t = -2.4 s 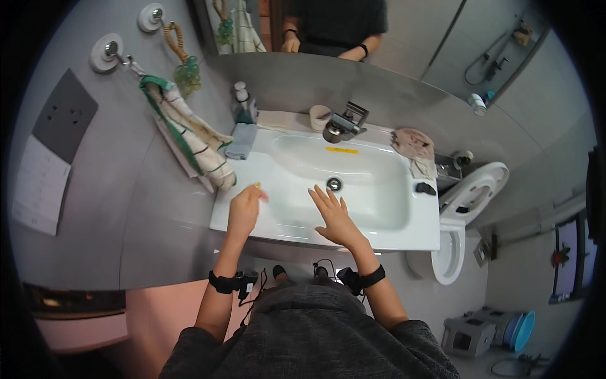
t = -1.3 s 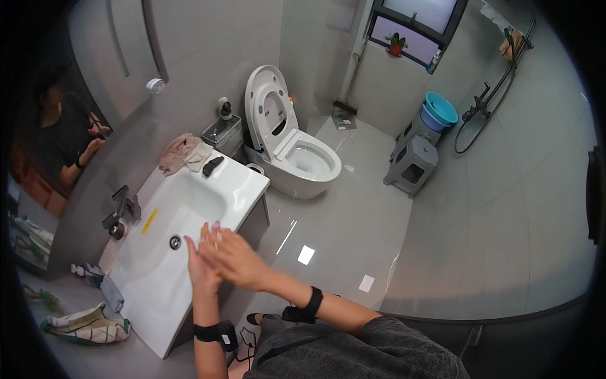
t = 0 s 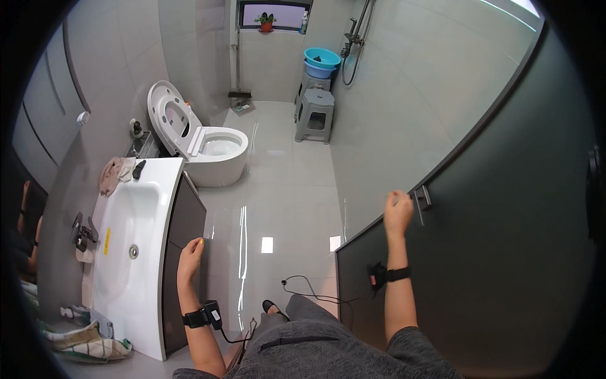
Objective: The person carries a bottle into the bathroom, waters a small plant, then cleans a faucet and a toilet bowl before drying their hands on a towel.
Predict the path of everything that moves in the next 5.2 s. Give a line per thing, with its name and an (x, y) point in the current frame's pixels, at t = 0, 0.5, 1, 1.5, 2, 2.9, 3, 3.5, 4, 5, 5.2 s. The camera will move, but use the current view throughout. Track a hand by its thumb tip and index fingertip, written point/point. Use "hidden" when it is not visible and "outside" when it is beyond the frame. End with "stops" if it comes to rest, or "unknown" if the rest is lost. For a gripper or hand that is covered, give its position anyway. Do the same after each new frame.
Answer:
dark frosted glass door: (483, 237) (487, 243) (486, 270) (486, 361) (486, 361) (486, 361) (486, 361) (468, 247) (448, 235) (397, 297) (372, 351)
left hand: (202, 241)/(202, 239) (217, 289)/(219, 284) (246, 323)/(242, 313) (209, 370)/(202, 353) outside outside outside outside/(214, 376) outside outside outside
right hand: (378, 197)/(381, 197) (406, 211)/(417, 206) (412, 203)/(412, 202) (358, 240)/(360, 230) unknown

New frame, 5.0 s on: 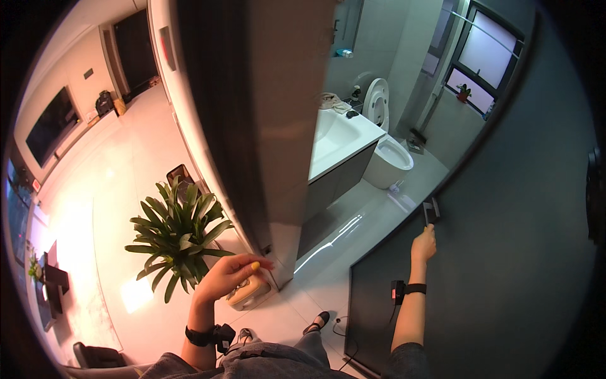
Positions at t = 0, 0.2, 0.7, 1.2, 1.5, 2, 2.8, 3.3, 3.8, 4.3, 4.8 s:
dark frosted glass door: (488, 237) (475, 237) (451, 265) (389, 316) (386, 322) (327, 324) (327, 324) (327, 324) hidden hidden hidden
left hand: (258, 264)/(268, 262) (218, 258)/(230, 256) (195, 253)/(206, 248) (206, 273)/(218, 269) (212, 269)/(224, 263) (185, 186)/(172, 154) (133, 199)/(126, 163) (98, 335)/(101, 331) (85, 337)/(87, 334) (66, 277)/(69, 275) (56, 222)/(59, 223)
right hand: (427, 230)/(429, 229) (403, 235)/(408, 228) (347, 271)/(351, 261) (310, 296)/(311, 295) (303, 301)/(305, 299) (264, 296)/(263, 288) (235, 302)/(234, 291) (202, 313)/(202, 309) (127, 315)/(130, 311) (97, 266)/(103, 265) (81, 216)/(85, 215)

